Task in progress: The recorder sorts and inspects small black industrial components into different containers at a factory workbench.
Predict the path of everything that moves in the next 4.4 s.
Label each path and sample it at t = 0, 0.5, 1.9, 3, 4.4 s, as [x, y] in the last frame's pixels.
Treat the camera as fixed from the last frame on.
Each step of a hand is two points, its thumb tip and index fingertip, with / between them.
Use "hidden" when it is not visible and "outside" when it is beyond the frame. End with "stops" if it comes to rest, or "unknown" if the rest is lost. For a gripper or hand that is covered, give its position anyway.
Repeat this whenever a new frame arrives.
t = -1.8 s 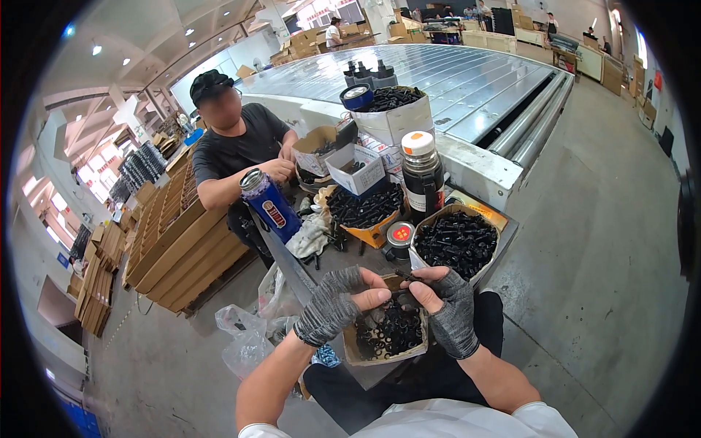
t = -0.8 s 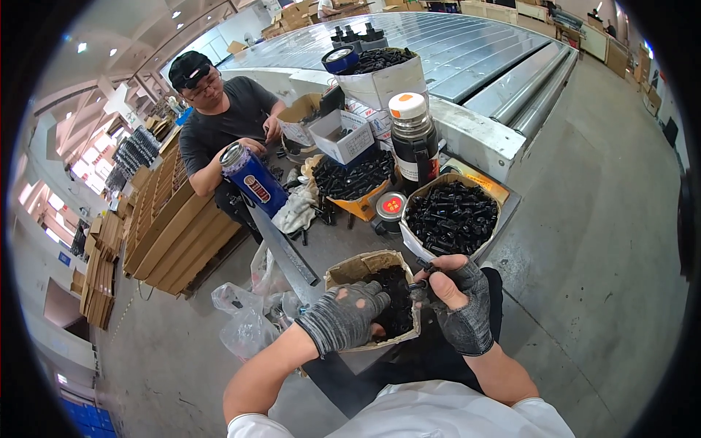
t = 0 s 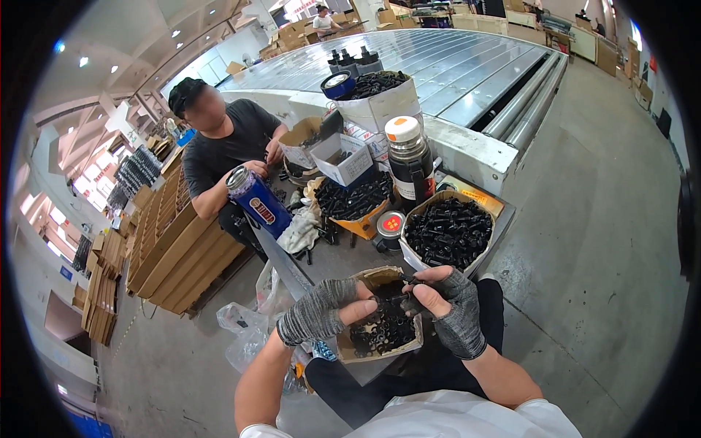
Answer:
bunch of black bolts: [410, 280] [398, 280] [391, 279] [392, 278] [400, 272]
left hand: [375, 308]/[369, 303] [383, 303]/[377, 309] [374, 277]/[379, 272] [376, 266]/[378, 271] [393, 279]/[399, 268]
right hand: [420, 286]/[417, 277] [408, 286]/[406, 276] [402, 287]/[397, 280] [404, 285]/[396, 278] [418, 281]/[404, 271]

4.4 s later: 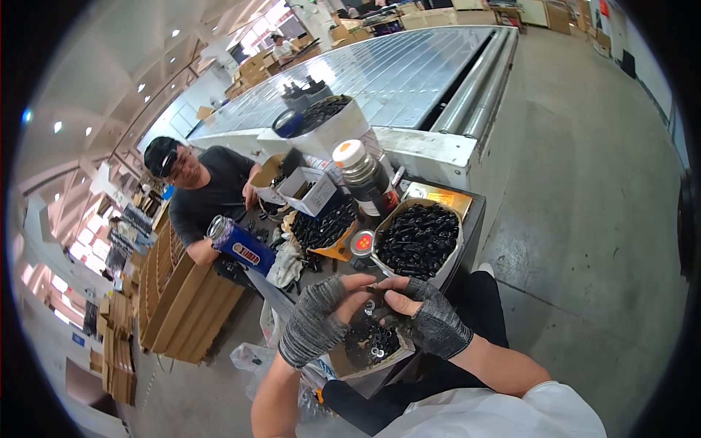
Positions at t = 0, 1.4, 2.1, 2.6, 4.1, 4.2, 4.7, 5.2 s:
bunch of black bolts: [372, 288] [371, 272] hidden hidden hidden hidden hidden hidden
bunch of black bolts: hidden hidden hidden hidden hidden hidden [346, 299] [372, 295]
left hand: [365, 296]/[370, 285] [361, 280]/[361, 269] [373, 266]/[384, 250] [358, 278]/[370, 257] [307, 284]/[299, 277] [310, 288]/[305, 279] [329, 294]/[327, 287] [365, 316]/[360, 304]
right hand: [392, 292]/[379, 286] [405, 314]/[400, 298] [417, 347]/[411, 341] [426, 348]/[420, 341] [398, 415]/[358, 409] [392, 405]/[357, 400] [353, 316]/[350, 294] [377, 298]/[376, 292]

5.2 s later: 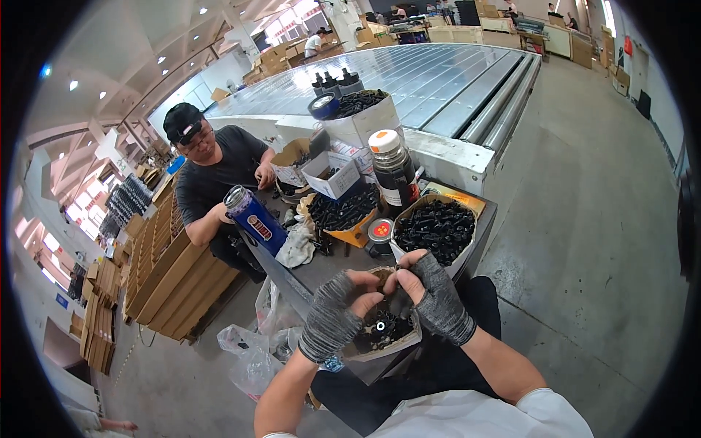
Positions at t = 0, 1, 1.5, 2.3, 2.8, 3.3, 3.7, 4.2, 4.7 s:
bunch of black bolts: [390, 276] [403, 279] [411, 283] [437, 311] [405, 295] [394, 292] [390, 287] [390, 283] [389, 281]
left hand: [380, 297]/[377, 284] [393, 284]/[391, 274] [400, 291]/[397, 274] [382, 326]/[390, 317] [376, 293]/[380, 291] [371, 283]/[374, 280] [374, 285]/[375, 272] [377, 282]/[380, 271] [376, 278]/[379, 268]
right hand: [396, 278]/[394, 274] [399, 290]/[395, 273] [418, 290]/[415, 272] [444, 312]/[439, 303] [413, 300]/[408, 291] [406, 295]/[401, 288] [400, 292]/[396, 286] [403, 285]/[394, 280] [403, 281]/[393, 277]

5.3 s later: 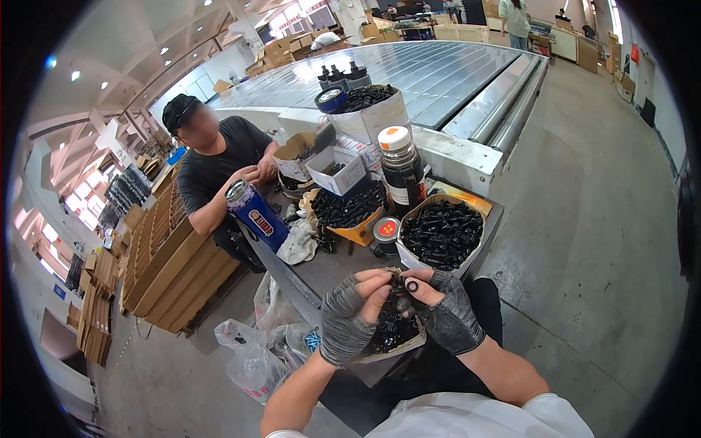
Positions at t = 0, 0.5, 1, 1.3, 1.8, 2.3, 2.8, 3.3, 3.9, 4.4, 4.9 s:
bunch of black bolts: [398, 284] [399, 286] [402, 263] [418, 261] [448, 289] [430, 292] [415, 286] [411, 284] [416, 279] [443, 280] [426, 285]
left hand: [386, 289]/[387, 277] [394, 291]/[397, 273] [380, 297]/[378, 285] [392, 332]/[395, 310] [405, 327]/[410, 314] [397, 312]/[393, 308] [397, 300]/[393, 293] [396, 302]/[391, 293] [382, 290]/[377, 286] [395, 311]/[396, 299] [416, 302]/[418, 281]
right hand: [411, 282]/[399, 276] [411, 286]/[396, 280] [415, 264]/[402, 258] [433, 260]/[418, 253] [464, 289]/[449, 280] [439, 293]/[429, 286] [425, 285]/[421, 273] [421, 285]/[419, 272] [426, 280]/[420, 270] [452, 285]/[443, 274] [437, 282]/[428, 274]

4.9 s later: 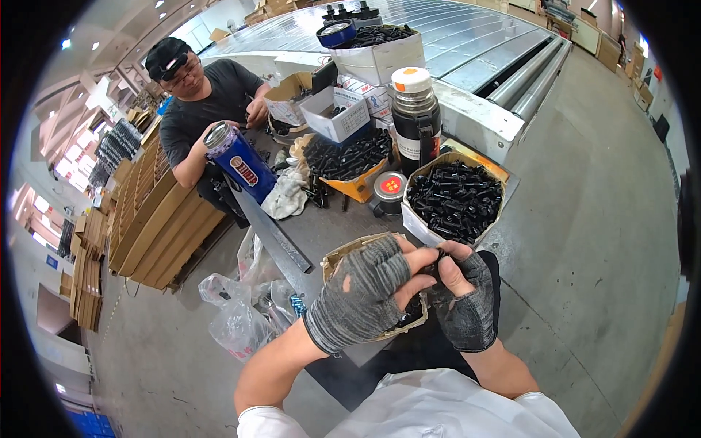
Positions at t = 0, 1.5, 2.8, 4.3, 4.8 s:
bunch of black bolts: [436, 261] [432, 268] [434, 279] [406, 188] hidden
left hand: [423, 281]/[430, 257] [417, 283]/[423, 271] [427, 283]/[432, 270] [389, 178]/[379, 173] [331, 224]/[319, 213]
right hand: [449, 259]/[438, 246] [444, 266]/[435, 256] [434, 291]/[435, 268] [431, 316]/[426, 316] [442, 317]/[437, 317]

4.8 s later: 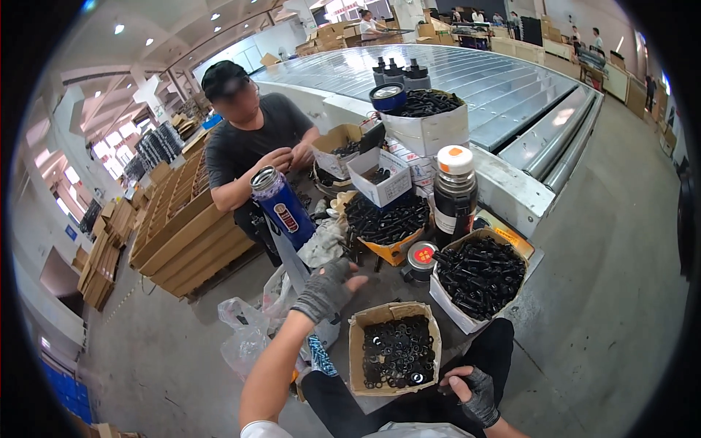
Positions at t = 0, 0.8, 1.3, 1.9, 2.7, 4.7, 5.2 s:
black bolt: hidden hidden [365, 280] [358, 291] [346, 307] [350, 330] [352, 330]
left hand: [363, 280]/[353, 267] [358, 259]/[353, 247] [358, 282]/[355, 276] [362, 293]/[369, 270] [341, 297]/[343, 294] [349, 341]/[343, 331] [350, 342]/[345, 332]
right hand: [452, 378]/[448, 377] [447, 379]/[444, 378] [455, 378]/[450, 378] [460, 384]/[456, 383] [416, 354]/[405, 338] [407, 346]/[401, 338] [403, 349]/[402, 339]

